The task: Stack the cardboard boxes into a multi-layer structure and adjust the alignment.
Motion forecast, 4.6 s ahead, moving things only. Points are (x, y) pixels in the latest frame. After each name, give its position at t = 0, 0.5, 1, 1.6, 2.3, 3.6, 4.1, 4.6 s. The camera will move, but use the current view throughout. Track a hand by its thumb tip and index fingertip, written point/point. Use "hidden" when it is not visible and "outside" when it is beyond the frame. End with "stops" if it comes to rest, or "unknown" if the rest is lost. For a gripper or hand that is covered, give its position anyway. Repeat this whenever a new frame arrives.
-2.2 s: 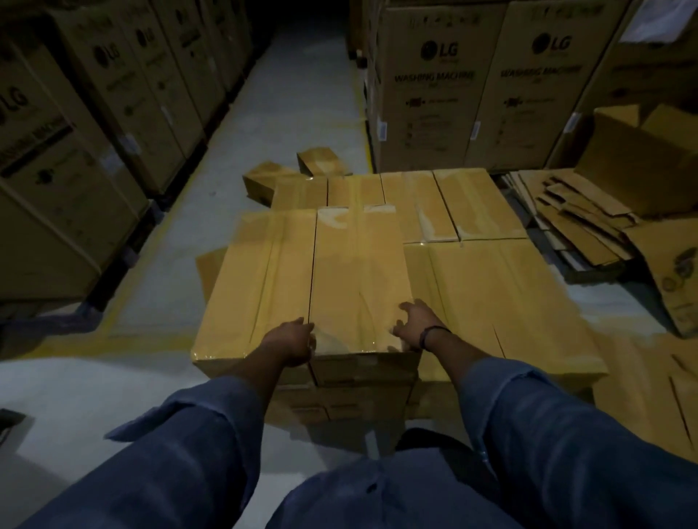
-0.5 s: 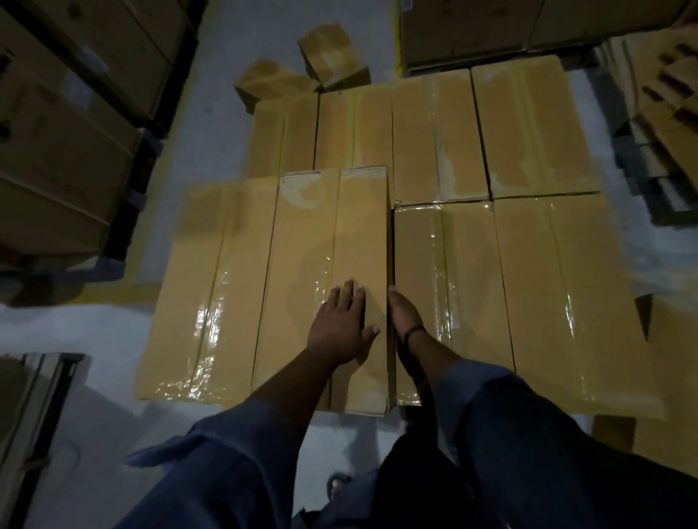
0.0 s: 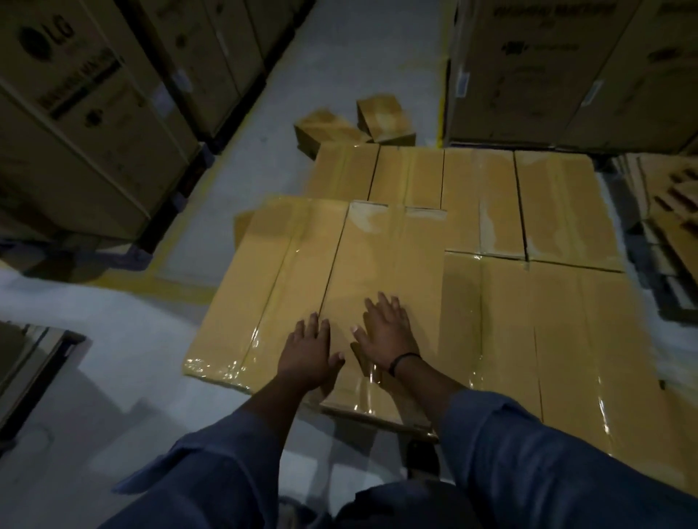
cardboard box with green tape seam: (242, 227) (242, 227) (242, 227) (242, 227) (242, 227) (252, 236) (255, 237) (220, 206)
left hand: (343, 351)/(323, 315) (201, 361)/(187, 326) (125, 350)/(113, 322) (104, 280)/(100, 261) (130, 235)/(135, 224) unknown
right hand: (356, 324)/(369, 297) (227, 338)/(243, 308) (138, 333)/(152, 304) (124, 265)/(143, 247) (161, 233)/(182, 223) (268, 248)/(275, 242) (264, 249)/(273, 236) (226, 214)/(245, 205)

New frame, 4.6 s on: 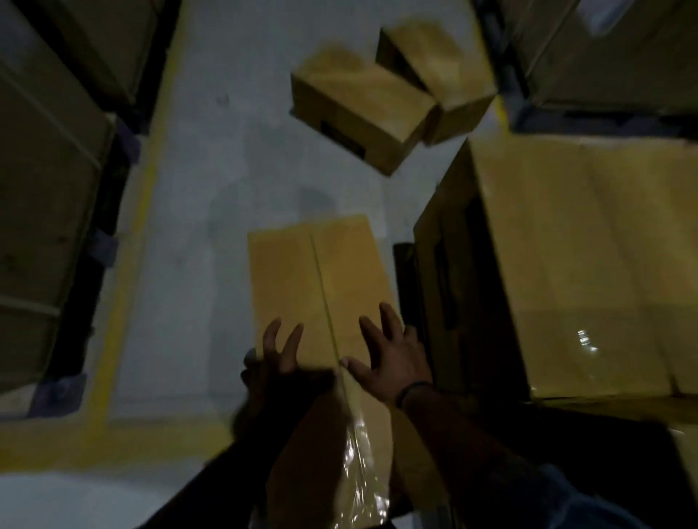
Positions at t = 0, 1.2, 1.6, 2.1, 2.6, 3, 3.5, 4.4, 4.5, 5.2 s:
cardboard box with green tape seam: (333, 349) hidden hidden hidden hidden outside outside outside outside (687, 81)

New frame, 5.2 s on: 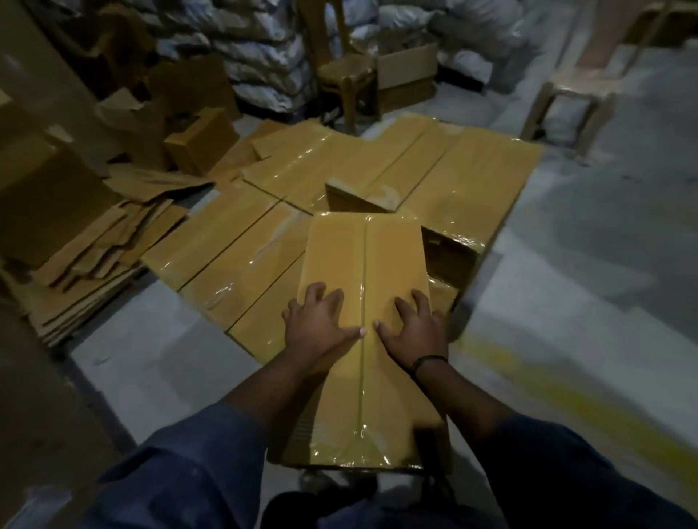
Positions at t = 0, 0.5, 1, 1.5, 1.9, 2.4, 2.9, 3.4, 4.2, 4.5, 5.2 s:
cardboard box with green tape seam: (363, 333) (344, 335) (354, 330) (353, 324) (334, 329) (337, 330) (345, 320) (347, 327) (348, 325) stops
left hand: (367, 330)/(340, 292) (339, 336)/(342, 294) (339, 336)/(352, 303) (306, 376)/(331, 332) (262, 400)/(299, 363) (262, 389)/(298, 363) (272, 379)/(304, 355) (269, 378)/(300, 366) (272, 377)/(302, 359) stops
right hand: (376, 322)/(395, 301) (360, 337)/(386, 327) (371, 344)/(390, 331) (345, 366)/(373, 347) (300, 419)/(337, 390) (304, 422)/(335, 394) (311, 412)/(343, 383) (314, 423)/(338, 400) (321, 421)/(340, 400) stops

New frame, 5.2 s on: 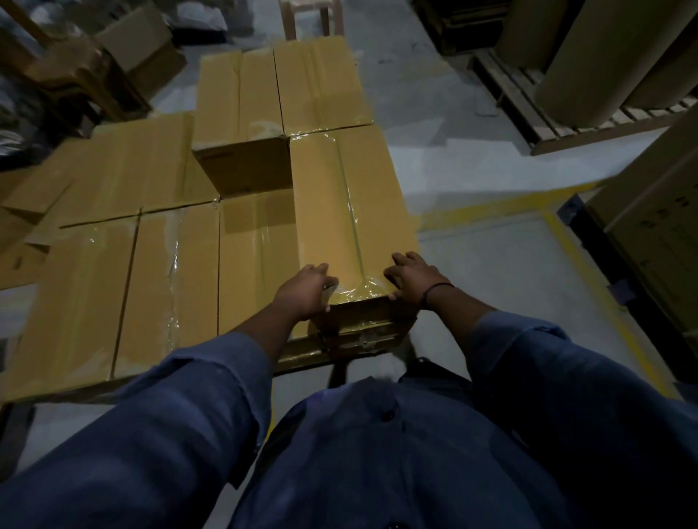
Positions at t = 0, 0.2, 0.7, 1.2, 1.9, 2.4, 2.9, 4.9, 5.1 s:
cardboard box with yellowish tape: hidden hidden hidden hidden hidden hidden (563, 514) (542, 513) (583, 506)
left hand: (325, 311)/(334, 280) (324, 314)/(329, 285) (307, 308)/(320, 302) (310, 309)/(321, 292) (334, 298)/(333, 279) (418, 268)/(420, 257) (487, 337)/(495, 328) (526, 488)/(562, 494) (542, 470)/(593, 466)
right hand: (393, 298)/(390, 278) (392, 296)/(394, 283) (411, 296)/(407, 292) (415, 289)/(410, 288) (407, 293)/(409, 285) (457, 284)/(461, 268) (518, 388)/(533, 386) (538, 524)/outside (587, 515)/outside

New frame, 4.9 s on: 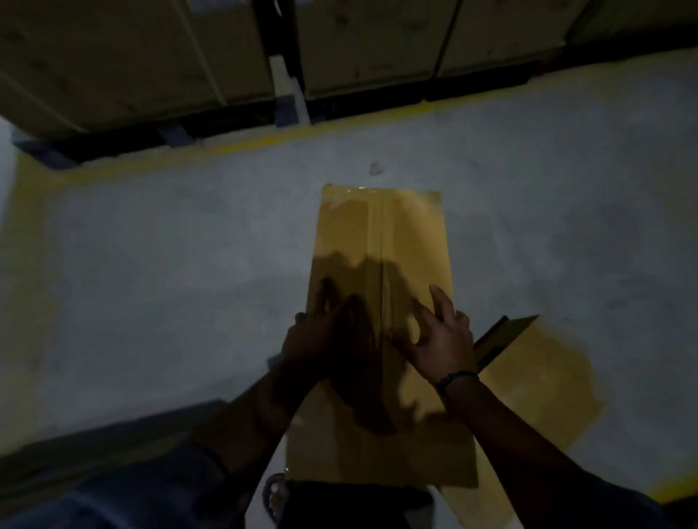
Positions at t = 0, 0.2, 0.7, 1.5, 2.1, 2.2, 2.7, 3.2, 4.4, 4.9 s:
cardboard box with yellowish tape: (380, 327) (356, 327) hidden hidden hidden hidden hidden hidden hidden hidden
left hand: (356, 342)/(358, 298) (319, 367)/(310, 291) unknown
right hand: (390, 333)/(412, 303) (366, 331)/(394, 277) unknown

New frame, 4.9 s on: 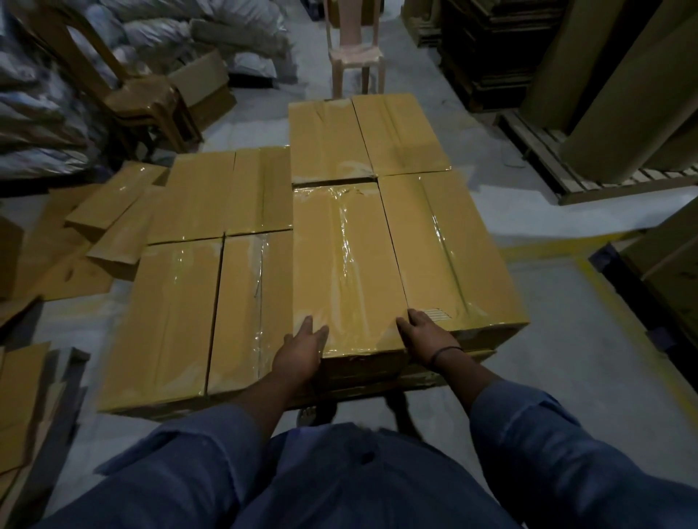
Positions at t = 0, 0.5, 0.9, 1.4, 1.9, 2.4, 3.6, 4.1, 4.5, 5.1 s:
cardboard box with green tape seam: (448, 249) (448, 249) (448, 249) (448, 249) (448, 249) (448, 249) (434, 259) (429, 251) (427, 250) (431, 254)
cardboard box with yellowish tape: (347, 267) (347, 264) (346, 264) (345, 262) (345, 261) (344, 261) (334, 229) stops
left hand: (308, 359)/(324, 326) (309, 353)/(326, 321) (311, 351)/(325, 321) (309, 350)/(326, 320) (329, 354)/(326, 322) (375, 314)/(366, 289) (489, 224)/(473, 204) (489, 220)/(471, 200) (487, 221)/(470, 200) (469, 240)/(452, 219)
right hand: (413, 344)/(401, 313) (413, 343)/(404, 320) (411, 340)/(405, 320) (411, 343)/(404, 317) (404, 342)/(403, 321) (408, 302)/(412, 288) (482, 229)/(473, 243) (468, 230)/(457, 244) (466, 228)/(455, 242) (482, 220)/(473, 228)

